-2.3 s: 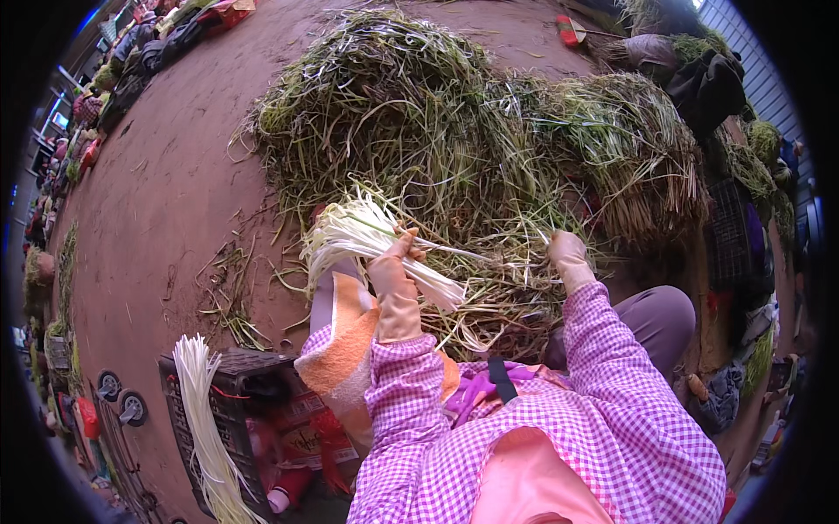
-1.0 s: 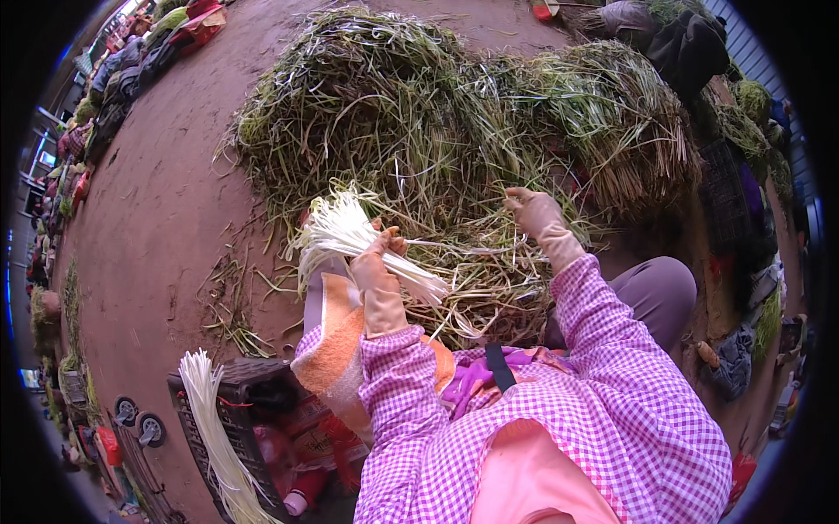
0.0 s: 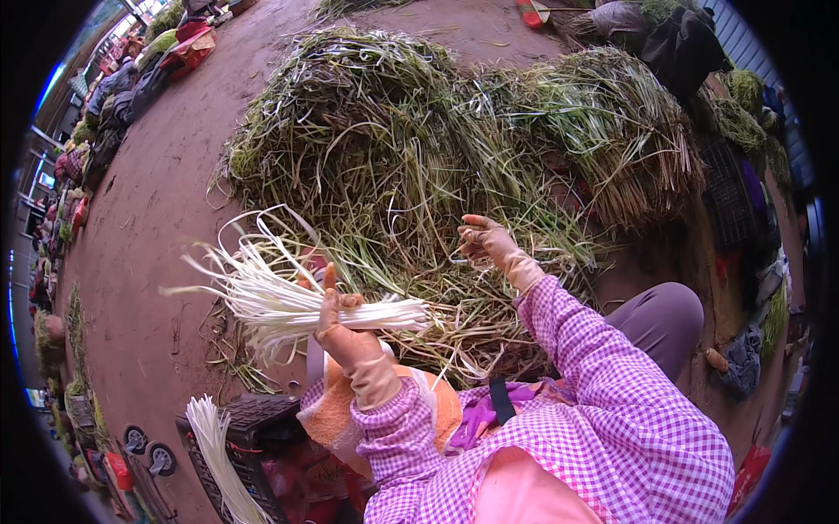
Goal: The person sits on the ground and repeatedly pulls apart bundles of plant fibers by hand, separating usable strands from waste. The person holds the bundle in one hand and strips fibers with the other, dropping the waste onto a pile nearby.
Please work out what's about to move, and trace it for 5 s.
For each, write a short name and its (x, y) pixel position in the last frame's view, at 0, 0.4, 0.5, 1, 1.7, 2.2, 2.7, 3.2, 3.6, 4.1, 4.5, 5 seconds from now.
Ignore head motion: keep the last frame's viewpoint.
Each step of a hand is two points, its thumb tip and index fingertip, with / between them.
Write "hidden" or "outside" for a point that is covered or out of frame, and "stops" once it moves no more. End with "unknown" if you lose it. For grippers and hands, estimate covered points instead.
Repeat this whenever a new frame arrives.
bundle of peeled white stalks: (315, 309) (368, 300) (372, 301) (373, 298) (364, 302) (355, 308) (339, 318) (354, 314) (345, 314) (347, 312) (353, 310) (359, 303)
bunch of unpeeled green stalks: (413, 216) (413, 216) (424, 211) (421, 198) (406, 204) (401, 202) (344, 126) (462, 150) (486, 175) (468, 187) stops
small tuft of leafy stalks: hidden hidden hidden hidden hidden hidden hidden hidden hidden (387, 233) (379, 225) (410, 230)
left hand: (325, 290)/(308, 276) (382, 284)/(371, 271) (386, 284)/(375, 273) (387, 283)/(377, 271) (376, 283)/(365, 272) (365, 290)/(352, 278) (335, 291)/(325, 279) (349, 285)/(345, 274) (349, 288)/(338, 276) (356, 290)/(344, 280) (358, 286)/(348, 275) (364, 283)/(359, 267)
right hand: (468, 231)/(465, 220) (428, 236)/(450, 238) (430, 240)/(444, 239) (423, 218)/(416, 228) (405, 236)/(400, 246) (411, 221)/(396, 234) (322, 148)/(311, 159) (497, 194)/(501, 180) (487, 221)/(502, 190) (399, 262)/(407, 257) (405, 266)/(404, 252) (434, 275)/(424, 266)

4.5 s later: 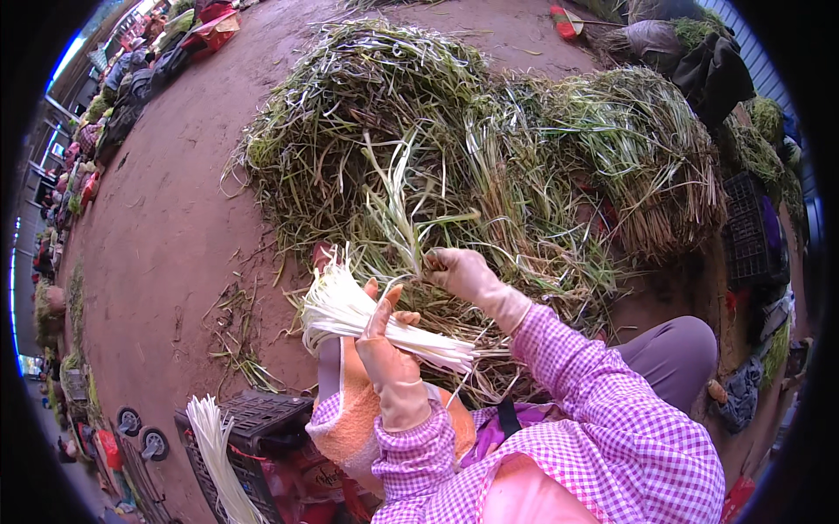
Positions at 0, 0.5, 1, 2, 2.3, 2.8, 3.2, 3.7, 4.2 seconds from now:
bundle of peeled white stalks: (374, 325) (380, 318) (373, 315) (389, 306) (394, 305) (393, 304) (400, 300) (426, 302) (408, 302)
small tuft of leafy stalks: (404, 233) (437, 243) (464, 248) (414, 285) (420, 268) (411, 268) (440, 262) (463, 263) (487, 254)
left hand: (383, 301)/(370, 286) (389, 298)/(383, 279) (389, 293)/(389, 284) (417, 296)/(423, 291) (424, 296)/(430, 292) (414, 292)/(418, 287) (427, 296)/(428, 291) (457, 295)/(453, 291) (437, 302)/(436, 309)
right hand: (428, 279)/(427, 264) (457, 291)/(448, 281) (489, 297)/(476, 282) (493, 325)/(485, 313) (429, 274)/(425, 277) (541, 348)/(540, 342) (438, 278)/(436, 288) (455, 278)/(452, 286) (480, 262)/(469, 271)

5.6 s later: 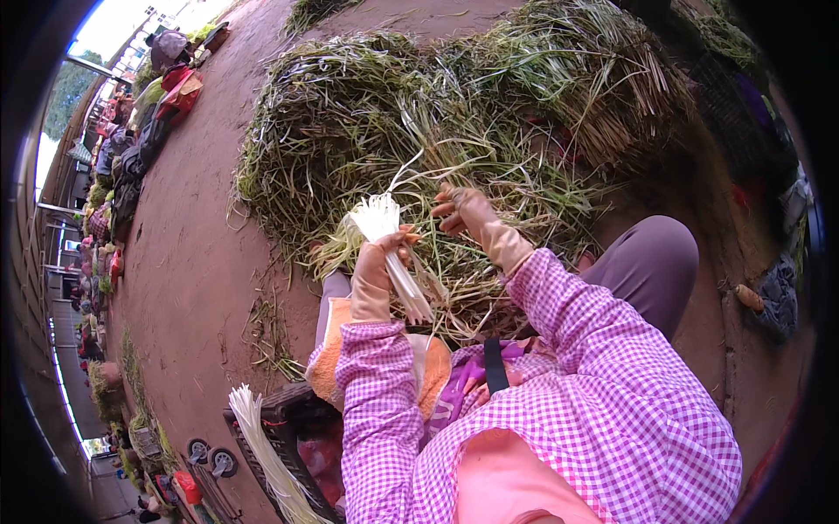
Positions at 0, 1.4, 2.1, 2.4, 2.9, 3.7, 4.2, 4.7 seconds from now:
bundle of peeled white stalks: (385, 242) (347, 280) (309, 325) (313, 335) (286, 302) (234, 266) (322, 242) (352, 229)
small tuft of leafy stalks: (417, 179) (420, 206) (401, 248) (393, 253) hidden hidden hidden hidden
left hand: (398, 231)/(407, 229) (355, 266)/(363, 258) (314, 330)/(323, 318) (312, 328)/(322, 312) (278, 294)/(287, 264) (223, 256)/(213, 212) (312, 221)/(314, 198) (356, 206)/(362, 196)
right hand: (431, 193)/(428, 201) (454, 302)/(455, 307) (465, 191)/(462, 194) (474, 188)/(470, 193) (429, 337)/(421, 337) (482, 279)/(469, 266) (453, 194)/(459, 191) (453, 165)/(447, 164)

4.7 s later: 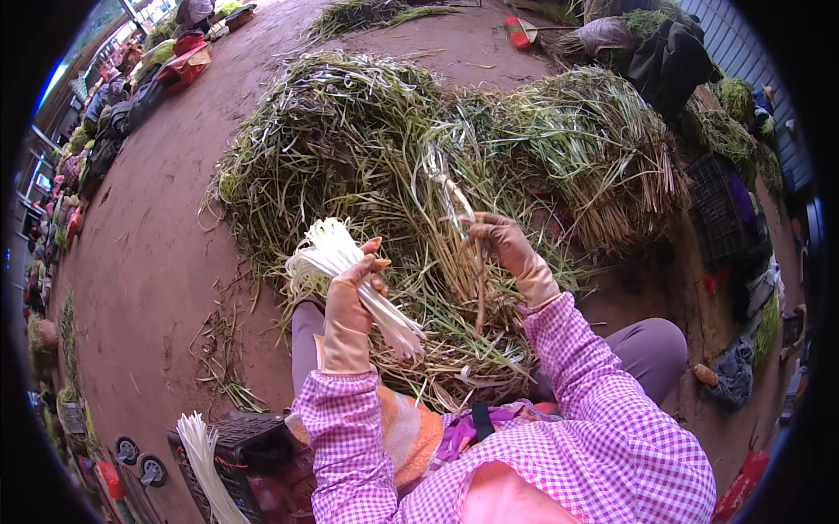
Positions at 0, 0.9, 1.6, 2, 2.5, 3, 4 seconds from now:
bundle of peeled white stalks: (357, 278) (367, 280) (381, 274) (380, 273) (369, 270) (381, 265) (322, 278)
single leafy stalk: (469, 220) (440, 281) (415, 299) (413, 284) (417, 294) (415, 300) (415, 282)
left hand: (368, 255)/(374, 243) (384, 268)/(389, 264) (406, 275)/(410, 278) (407, 271)/(409, 271) (381, 260)/(396, 257) (402, 272)/(406, 252) (338, 259)/(345, 258)
right hand: (471, 230)/(463, 227) (444, 303)/(434, 308) (429, 314)/(424, 312) (426, 270)/(425, 274) (534, 274)/(537, 273) (421, 287)/(407, 289) (583, 277)/(584, 278)

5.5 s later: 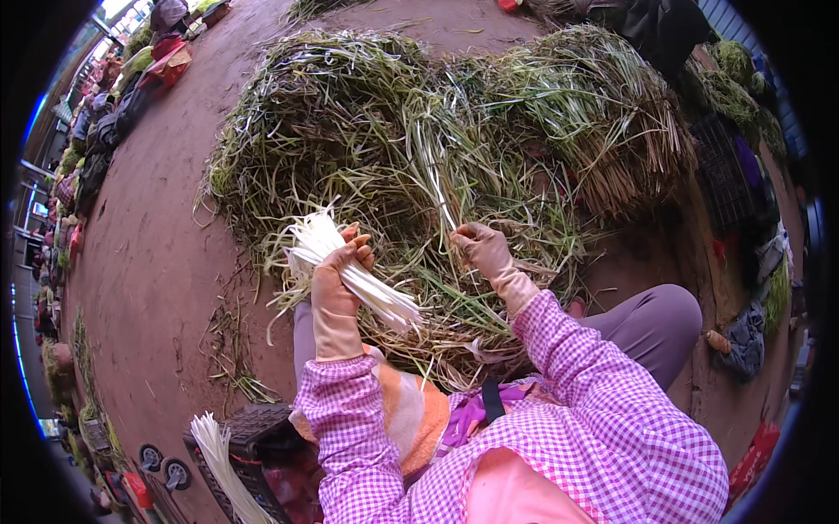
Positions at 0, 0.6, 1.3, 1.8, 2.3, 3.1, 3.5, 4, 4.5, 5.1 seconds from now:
bundle of peeled white stalks: (345, 266) (393, 268) (355, 266) (379, 304) (394, 332) (380, 355) (312, 278) (352, 269) (399, 273) (406, 276)
single leafy stalk: (446, 212) (416, 272) (394, 270) (418, 303) (438, 312) (393, 284) hidden hidden hidden hidden
single leafy stalk: hidden hidden hidden hidden hidden hidden (450, 199) (460, 188) (447, 280) (434, 281)
left hand: (350, 242)/(353, 225) (414, 264)/(416, 261) (368, 247)/(377, 248) (394, 302)/(400, 289) (418, 335)/(415, 324) (381, 337)/(393, 321) (309, 258)/(315, 219) (368, 247)/(370, 226) (414, 256)/(419, 256) (425, 268)/(431, 269)
right hand: (453, 242)/(454, 242) (434, 296)/(437, 296) (507, 284)/(503, 268) (422, 338)/(419, 331) (454, 296)/(445, 301) (457, 270)/(458, 282) (454, 221)/(465, 221) (464, 206)/(459, 206) (452, 317)/(450, 313) (450, 316)/(443, 310)

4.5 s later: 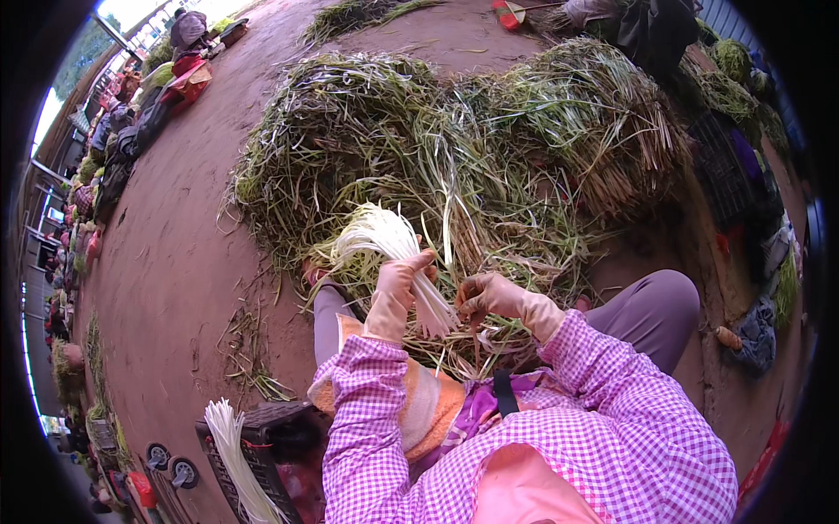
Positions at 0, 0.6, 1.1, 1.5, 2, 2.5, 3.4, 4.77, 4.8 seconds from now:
bundle of peeled white stalks: (412, 266) (419, 270) (408, 259) (404, 263) (409, 262) (399, 257) (307, 260) (395, 262) (397, 261)
single leafy stalk: (456, 272) (444, 274) (446, 273) (428, 255) (430, 258) (418, 251) hidden hidden hidden
left hand: (426, 250)/(430, 251) (435, 262)/(441, 263) (423, 249)/(428, 250) (416, 255)/(425, 251) (426, 253)/(429, 254) (415, 279)/(407, 277) (321, 243)/(326, 236) (413, 248)/(417, 247) (415, 249)/(417, 246)
right hand: (461, 306)/(459, 303) (459, 306)/(452, 302) (490, 269)/(492, 271) (448, 258)/(444, 256) (435, 262)/(434, 266) (511, 201)/(499, 204) (453, 316)/(456, 312) (457, 284)/(451, 281) (457, 286)/(450, 282)

